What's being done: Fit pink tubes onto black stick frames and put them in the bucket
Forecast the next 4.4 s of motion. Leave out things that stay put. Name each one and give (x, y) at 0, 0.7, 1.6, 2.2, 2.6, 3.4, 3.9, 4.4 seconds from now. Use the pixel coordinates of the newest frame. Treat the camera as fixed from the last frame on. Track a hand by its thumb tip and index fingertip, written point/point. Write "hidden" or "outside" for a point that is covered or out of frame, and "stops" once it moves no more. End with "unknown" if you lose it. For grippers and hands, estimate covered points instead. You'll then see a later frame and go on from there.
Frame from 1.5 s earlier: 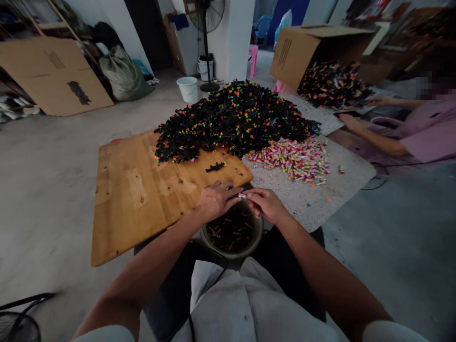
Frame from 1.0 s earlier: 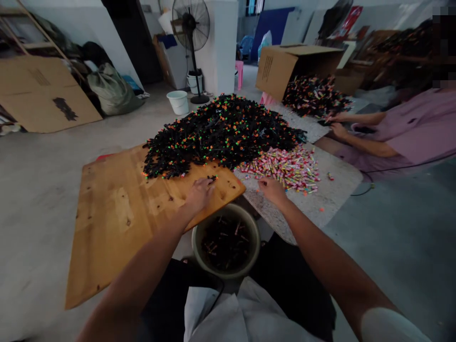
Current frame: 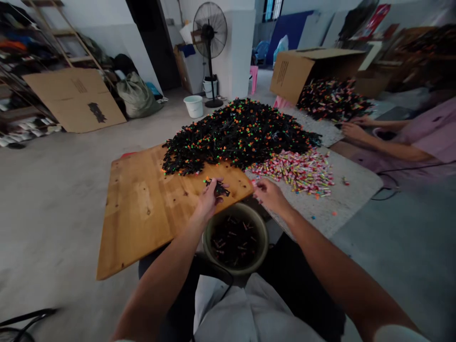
black stick frame bunch: (218, 188) (226, 192) (226, 193) (227, 194) (226, 195) (226, 197) (228, 198) (224, 202)
pink tube: (255, 184) (244, 203) (244, 204) (244, 205) (242, 206) (242, 207) (245, 208) (240, 212)
left hand: (215, 178)/(222, 180) (222, 180)/(229, 179) (221, 182)/(228, 181) (222, 183)/(229, 182) (221, 184)/(228, 183) (221, 185)/(228, 184) (226, 187)/(230, 186) (223, 191)/(226, 193)
right hand: (253, 187)/(254, 189) (244, 206)/(244, 206) (246, 209)/(245, 207) (246, 210)/(244, 207) (245, 211)/(243, 209) stops

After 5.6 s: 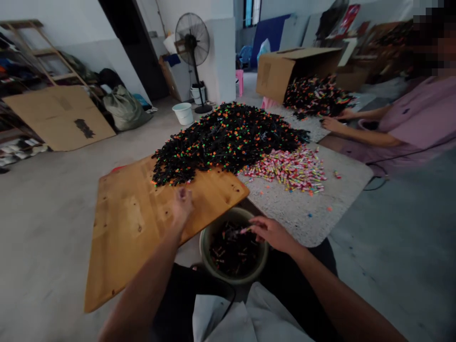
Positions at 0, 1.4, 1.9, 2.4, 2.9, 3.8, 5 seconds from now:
black stick frame: hidden (194, 204) (225, 210) (226, 217) (230, 228) hidden hidden
pink tube: hidden hidden (240, 203) (239, 212) (244, 228) hidden hidden
black stick frame: hidden (223, 189) (223, 189) (223, 189) (223, 189) (222, 189) (230, 208)
pink tube: hidden hidden hidden hidden hidden (264, 184) (240, 200)
right hand: (253, 223)/(251, 222) (273, 188)/(273, 186) (240, 204)/(237, 202) (242, 213)/(238, 212) (245, 231)/(239, 230) (257, 188)/(257, 188) (241, 197)/(241, 201)

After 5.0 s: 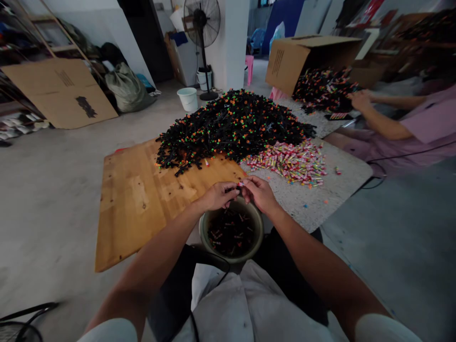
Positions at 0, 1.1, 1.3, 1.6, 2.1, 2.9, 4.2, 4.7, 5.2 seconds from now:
black stick frame: (232, 189) (228, 215) hidden hidden hidden hidden hidden hidden hidden
pink tube: (242, 184) (240, 215) hidden hidden hidden hidden hidden hidden hidden
pink tube: (207, 161) (207, 161) (207, 161) (206, 162) (215, 165) (222, 184) hidden hidden hidden
black stick frame: hidden hidden hidden (198, 170) (203, 174) (211, 188) hidden hidden hidden
black stick frame bunch: hidden hidden hidden hidden hidden hidden (175, 167) (178, 176) (205, 181)
pink tube: hidden hidden hidden hidden hidden hidden (252, 170) (238, 178) (216, 192)
left hand: (241, 192)/(239, 196) (233, 202)/(234, 202) (203, 170)/(209, 167) (196, 169)/(201, 167) (202, 177)/(203, 171) (216, 191)/(216, 181) (179, 171)/(179, 164) (180, 173)/(181, 174) (191, 163)/(203, 172)
right hand: (243, 181)/(242, 186) (242, 205)/(244, 211) (234, 178)/(232, 181) (212, 164)/(205, 163) (213, 169)/(214, 169) (224, 184)/(222, 188) (254, 172)/(250, 168) unknown

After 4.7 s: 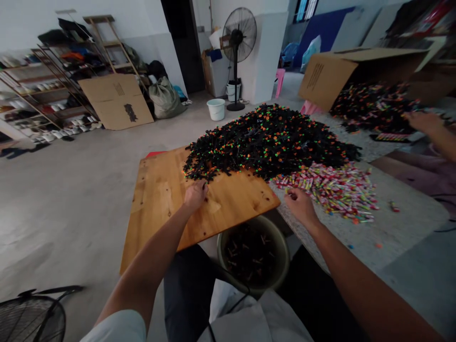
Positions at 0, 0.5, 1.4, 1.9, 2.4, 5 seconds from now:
black stick frame bunch: (204, 187) (234, 199) (231, 195) (234, 200) (234, 204) hidden
pink tube: (267, 199) (245, 213) (250, 214) (255, 212) (257, 211) hidden
left hand: (207, 184)/(207, 185) (223, 180)/(233, 189) (240, 191)/(244, 193) (245, 196)/(251, 197) (249, 200)/(250, 208) (254, 196)/(246, 198)

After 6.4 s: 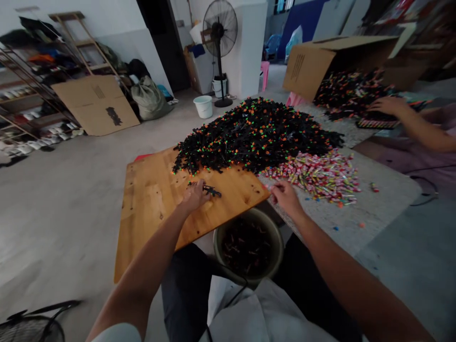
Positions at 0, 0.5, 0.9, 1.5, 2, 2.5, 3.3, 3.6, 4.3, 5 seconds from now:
black stick frame: (211, 191) (229, 199) (230, 200) (230, 202) (230, 204) (230, 205) (229, 207) hidden hidden hidden
pink tube: (273, 188) (249, 200) (248, 205) (249, 207) (249, 207) (248, 208) (246, 208) (259, 219) hidden hidden
black stick frame bunch: (192, 191) (192, 191) (192, 191) (192, 191) (192, 191) (192, 191) (192, 191) (192, 191) (206, 194) (209, 208)
pink tube: hidden hidden hidden hidden hidden hidden hidden hidden (279, 177) (234, 216)
left hand: (210, 194)/(207, 185) (227, 202)/(229, 193) (229, 203)/(229, 194) (229, 205)/(230, 198) (232, 207)/(231, 200) (230, 208)/(231, 201) (229, 212)/(230, 206) (206, 194)/(205, 194) (214, 197)/(211, 193) (222, 190)/(220, 188)
right hand: (270, 185)/(271, 185) (249, 201)/(246, 200) (248, 206)/(246, 205) (248, 209)/(246, 206) (249, 210)/(246, 207) (249, 210)/(246, 208) (247, 209)/(242, 208) (255, 221)/(253, 219) (278, 180)/(279, 178) (234, 216)/(233, 215)

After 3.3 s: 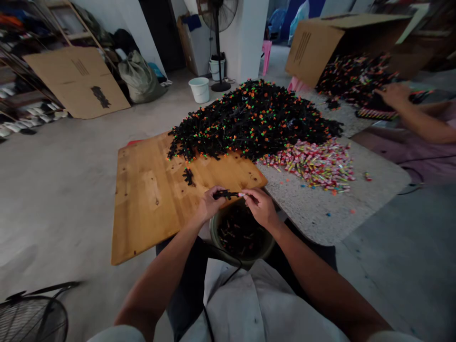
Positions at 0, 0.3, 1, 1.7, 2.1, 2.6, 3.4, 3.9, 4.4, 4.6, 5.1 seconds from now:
pink tube: (243, 195) (254, 206) hidden hidden hidden hidden hidden hidden hidden hidden hidden
black stick frame bunch: (188, 177) (188, 177) (203, 180) (216, 183) (218, 184) (219, 184) (240, 223) hidden hidden hidden hidden
pink tube: hidden hidden (276, 165) (231, 202) (232, 199) (235, 198) (254, 216) hidden hidden hidden hidden
black stick frame: hidden hidden hidden hidden hidden hidden hidden (218, 162) (220, 182) (222, 183) (232, 192)
pink tube: hidden hidden hidden hidden hidden hidden hidden hidden (270, 176) (250, 182) (241, 187)
left hand: (225, 200)/(227, 193) (202, 182)/(201, 182) (210, 184)/(207, 180) (219, 177)/(216, 175) (219, 174)/(218, 176) (220, 175)/(218, 177) (209, 164)/(211, 163) (213, 165)/(217, 162) (219, 187)/(221, 184) (223, 189)/(225, 187) (239, 197)/(237, 193)
right hand: (244, 196)/(239, 194) (251, 208)/(249, 206) (274, 168)/(275, 166) (231, 202)/(230, 201) (233, 200)/(232, 199) (236, 198)/(234, 197) (261, 206)/(259, 203) (272, 166)/(268, 162) (268, 177)/(267, 176) (249, 184)/(247, 182) (241, 188)/(238, 187)

